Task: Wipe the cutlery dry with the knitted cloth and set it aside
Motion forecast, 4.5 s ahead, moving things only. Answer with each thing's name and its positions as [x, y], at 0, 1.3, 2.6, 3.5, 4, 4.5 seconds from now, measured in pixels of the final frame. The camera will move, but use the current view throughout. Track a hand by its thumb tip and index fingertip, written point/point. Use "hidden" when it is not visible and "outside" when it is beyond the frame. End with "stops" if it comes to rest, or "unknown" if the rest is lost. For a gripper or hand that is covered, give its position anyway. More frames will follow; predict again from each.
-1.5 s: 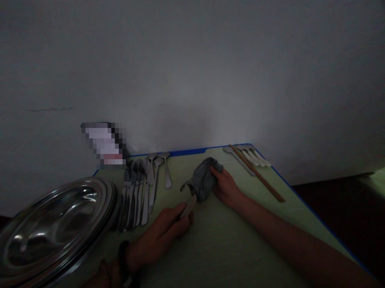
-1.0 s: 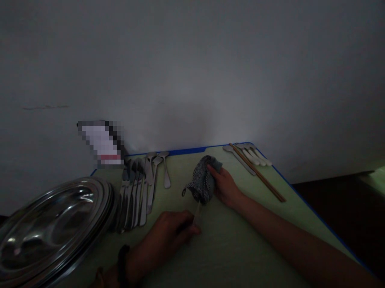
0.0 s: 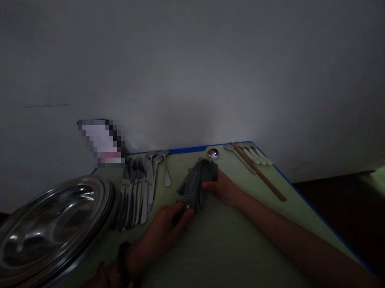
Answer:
grey knitted cloth: [196, 182] [197, 185] [201, 177] [199, 179] [200, 183] [201, 174]
metal spoon: [210, 158] [206, 159] [193, 205] [189, 201] stops
left hand: [193, 211]/[186, 225] [193, 211]/[189, 222] [196, 216]/[197, 207] [192, 206]/[192, 208] [194, 212]/[196, 206] [194, 210]/[195, 209]
right hand: [201, 187]/[197, 171] [199, 185]/[195, 178] [206, 168]/[206, 164] [202, 174]/[201, 169] [203, 179]/[202, 172] [207, 166]/[203, 164]

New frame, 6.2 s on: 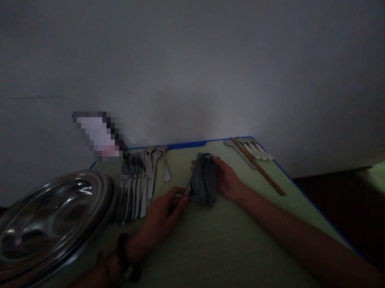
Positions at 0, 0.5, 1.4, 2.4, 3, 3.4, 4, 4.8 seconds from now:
grey knitted cloth: [205, 179] [205, 186] [206, 187] [205, 188] [206, 184] [205, 186] [205, 190] [208, 187]
metal spoon: [189, 189] [190, 192] [190, 193] [191, 194] [194, 191] [193, 195] [190, 192] [193, 191]
left hand: [189, 198]/[191, 198] [191, 203]/[193, 203] [192, 203]/[194, 203] [192, 204]/[192, 205] stops
right hand: [211, 160]/[199, 161] [205, 160]/[199, 165] [204, 163]/[198, 167] [202, 162]/[197, 168] [207, 162]/[202, 157] [207, 162]/[201, 167] [200, 166]/[195, 170] [204, 163]/[202, 171]

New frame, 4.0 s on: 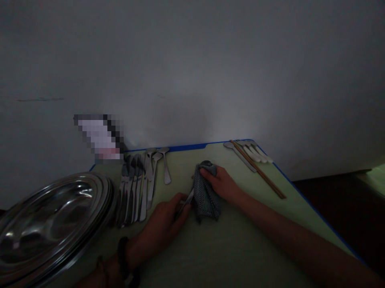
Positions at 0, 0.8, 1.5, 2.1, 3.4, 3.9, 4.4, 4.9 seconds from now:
right hand: [200, 169]/[196, 173] [205, 166]/[203, 173] [203, 168]/[202, 172] [203, 168]/[202, 171] [205, 172]/[200, 168] [209, 165]/[206, 167] [202, 172]/[203, 167] [207, 165]/[201, 168]

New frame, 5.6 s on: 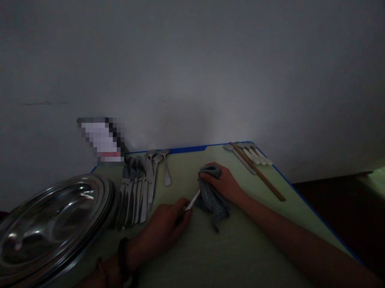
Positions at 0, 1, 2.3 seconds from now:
grey knitted cloth: [212, 196] [207, 200] [274, 195]
metal spoon: [196, 197] [209, 164] [197, 171]
left hand: [191, 213]/[192, 214] [184, 202]/[188, 212] [166, 165]/[174, 162]
right hand: [201, 174]/[203, 172] [205, 168]/[202, 181] [235, 175]/[233, 175]

